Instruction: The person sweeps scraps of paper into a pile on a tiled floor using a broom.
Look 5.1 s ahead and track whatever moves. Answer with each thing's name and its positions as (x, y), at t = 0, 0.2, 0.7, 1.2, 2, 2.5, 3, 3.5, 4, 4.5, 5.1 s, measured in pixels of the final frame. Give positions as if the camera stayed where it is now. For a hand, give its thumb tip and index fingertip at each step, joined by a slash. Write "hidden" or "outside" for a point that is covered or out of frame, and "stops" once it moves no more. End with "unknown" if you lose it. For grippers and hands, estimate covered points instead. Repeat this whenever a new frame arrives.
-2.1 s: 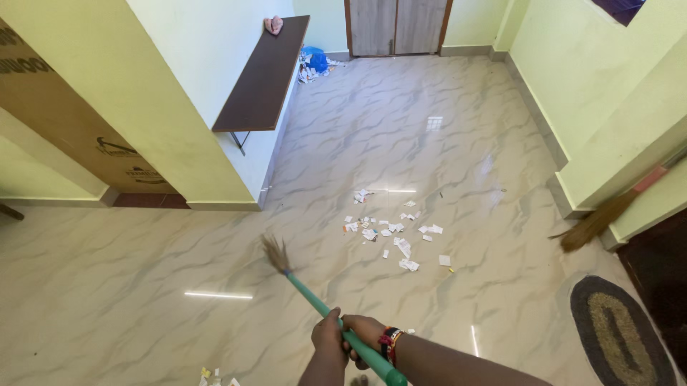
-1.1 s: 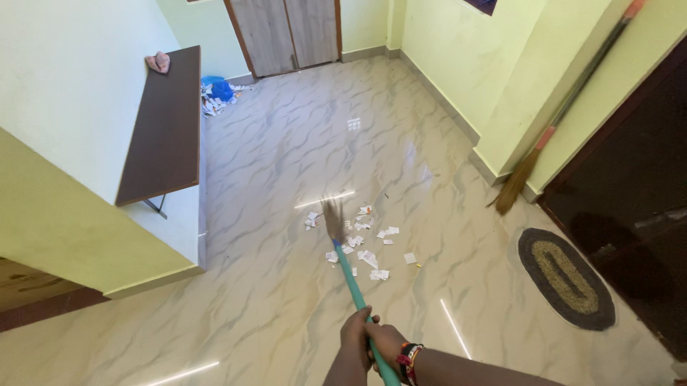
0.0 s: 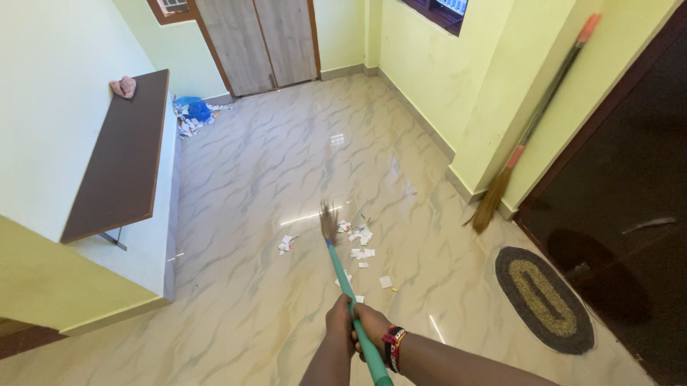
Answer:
grass broom with green handle: (341, 277) (317, 279) (263, 286) (284, 269) (322, 315) (322, 352) (263, 333) outside (197, 329) (199, 292) (199, 301)
pile of white paper scraps: (359, 242) (356, 247) (356, 247) (342, 247) (361, 254) stops
left hand: (348, 296)/(355, 307) (327, 291)/(335, 301) (278, 294)/(285, 300) (287, 287)/(294, 291) (314, 328)/(314, 345) (313, 354)/(300, 360) (245, 352)/(243, 367) outside (177, 340)/(186, 345) (196, 294)/(188, 298) (206, 297)/(199, 302)
right hand: (353, 309)/(354, 327) (336, 306)/(336, 316) (281, 307)/(281, 312) (280, 296)/(272, 308) (312, 328)/(298, 340) (309, 354)/(299, 353) (245, 359)/(228, 369) outside (178, 347)/(157, 349) (189, 292)/(181, 288) (175, 285)/(174, 282)

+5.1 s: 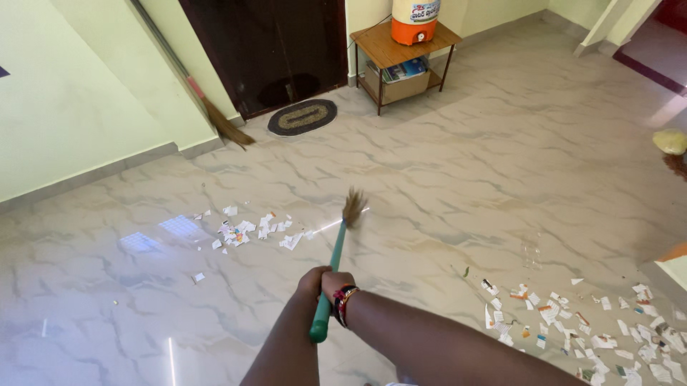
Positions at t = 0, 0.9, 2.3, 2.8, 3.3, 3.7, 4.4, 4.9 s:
grass broom with green handle: (337, 253) (331, 239) (263, 226) (285, 240) (263, 219) (300, 212) (283, 195) (293, 176)
pile of white paper scraps: (252, 229) (252, 229) (236, 223) (240, 222) (240, 222) (240, 222) (219, 223) (217, 234)
left hand: (329, 265)/(334, 273) (327, 253)/(332, 262) (277, 237)/(282, 239) (289, 250)/(293, 252) (276, 232)/(277, 236) (303, 226)/(307, 229) (292, 204)/(291, 209) (301, 188)/(303, 190)
right hand: (327, 274)/(322, 285) (330, 256)/(329, 268) (276, 233)/(279, 247) (285, 247)/(282, 258) (280, 229)/(284, 243) (299, 222)/(298, 230) (300, 197)/(307, 208) (305, 180)/(308, 193)

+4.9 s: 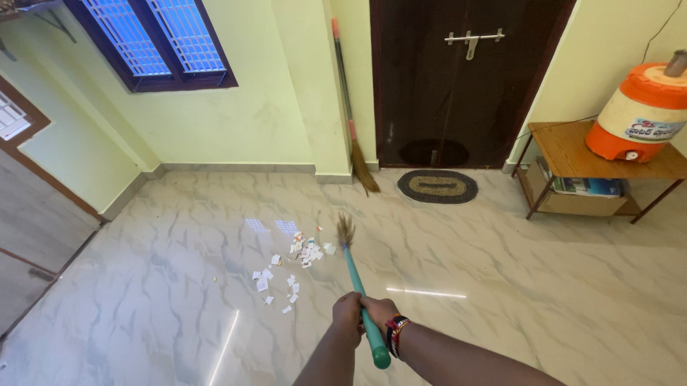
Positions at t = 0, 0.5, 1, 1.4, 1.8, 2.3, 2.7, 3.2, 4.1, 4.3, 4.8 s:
grass broom with green handle: (355, 279) (365, 265) (341, 246) (322, 253) (292, 238) (307, 253) (301, 239) (299, 250) (276, 252) (254, 245) (261, 244)
pile of white paper scraps: (294, 264) (294, 264) (294, 264) (294, 264) (279, 251) (266, 234) (266, 234) (265, 238) (241, 232) (231, 236) (229, 231)
left hand: (358, 295)/(361, 295) (370, 273)/(374, 283) (348, 254)/(339, 266) (327, 262)/(323, 269) (303, 249)/(304, 258) (315, 265)/(314, 271) (310, 251)/(312, 261) (308, 257)/(312, 265) (287, 259)/(288, 266) (266, 252)/(271, 259) (266, 252)/(265, 260)
right hand: (360, 296)/(356, 311) (365, 278)/(365, 288) (341, 259)/(339, 267) (326, 264)/(318, 271) (304, 254)/(300, 265) (315, 268)/(308, 275) (311, 254)/(308, 267) (310, 260)/(310, 269) (285, 262)/(281, 268) (266, 255)/(264, 264) (267, 255)/(258, 262)

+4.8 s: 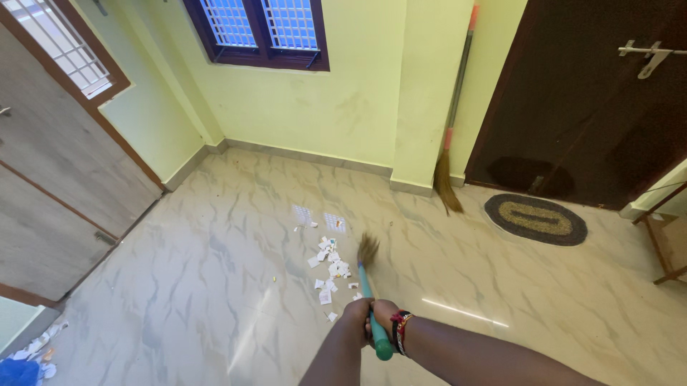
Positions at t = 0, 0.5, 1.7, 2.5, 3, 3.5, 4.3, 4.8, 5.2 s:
grass broom with green handle: (366, 288) (326, 287) (323, 258) (299, 289) (300, 286) (345, 296) (382, 372) (368, 351) (348, 370)
pile of white paper scraps: (331, 266) (309, 269) (282, 236) (265, 244) (263, 253) stops
left hand: (371, 298)/(371, 309) (338, 297)/(344, 303) (334, 268)/(335, 270) (317, 294)/(322, 298) (310, 297)/(310, 299) (352, 310)/(355, 311) (396, 377)/outside (376, 366)/(382, 373) (360, 376)/outside
right hand: (372, 303)/(364, 312) (343, 304)/(342, 319) (339, 274)/(340, 288) (320, 298)/(324, 310) (311, 303)/(310, 318) (355, 317)/(350, 336) (401, 384)/outside (380, 372)/outside (364, 384)/outside

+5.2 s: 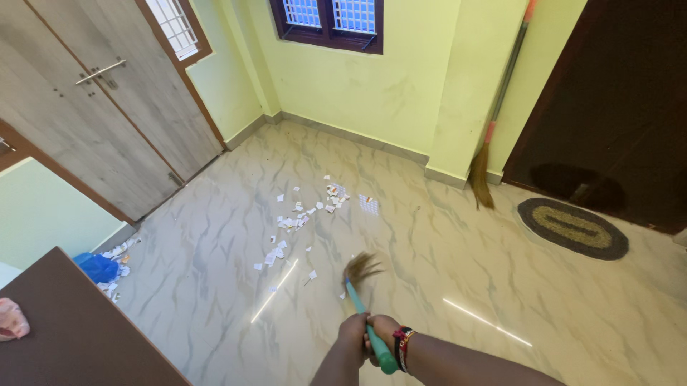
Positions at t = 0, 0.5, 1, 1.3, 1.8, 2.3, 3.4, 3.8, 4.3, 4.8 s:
grass broom with green handle: (357, 303) (375, 278) (374, 309) (335, 312) (345, 311) (328, 270) (392, 202) (381, 186) (394, 172) (426, 161)
left hand: (367, 312)/(368, 320) (377, 290)/(379, 301) (375, 317)/(379, 325) (351, 322)/(354, 328) (352, 325)/(355, 334) (343, 278)/(342, 281) (398, 217)/(403, 226) (390, 197)/(395, 202) (398, 180)/(393, 189) (425, 167)/(422, 176)
right hand: (369, 318)/(366, 331) (380, 295)/(371, 307) (369, 324)/(365, 331) (351, 329)/(356, 342) (353, 331)/(349, 347) (346, 283)/(352, 297) (400, 219)/(404, 223) (390, 198)/(390, 206) (396, 178)/(395, 186) (426, 166)/(424, 173)

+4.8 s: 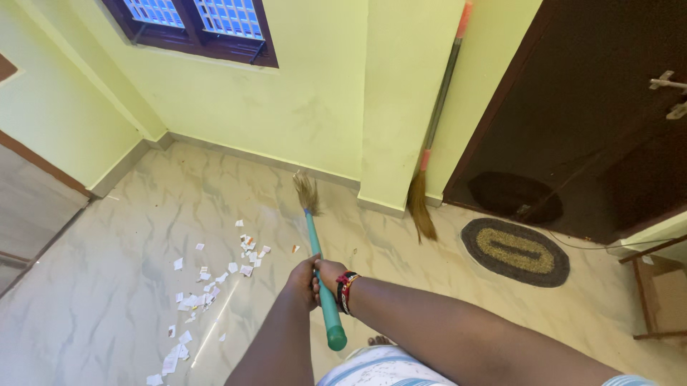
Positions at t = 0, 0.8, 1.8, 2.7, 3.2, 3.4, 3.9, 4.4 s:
grass broom with green handle: (317, 250) (296, 255) (214, 266) (170, 288) (172, 261) (191, 243) (212, 210) (187, 195)
pile of white paper scraps: (208, 292) (208, 292) (171, 277) (159, 297) (132, 298) stops
left hand: (317, 253)/(314, 272) (303, 262)/(301, 271) (233, 270)/(241, 273) (194, 287)/(205, 289) (187, 265)/(199, 271) (204, 248)/(214, 257) (231, 213)/(237, 216) (207, 199)/(214, 203)
right hand: (317, 259)/(314, 275) (301, 265)/(300, 273) (233, 274)/(239, 277) (194, 287)/(201, 292) (190, 271)/(191, 281) (207, 256)/(206, 267) (229, 212)/(233, 214) (208, 199)/(215, 201)

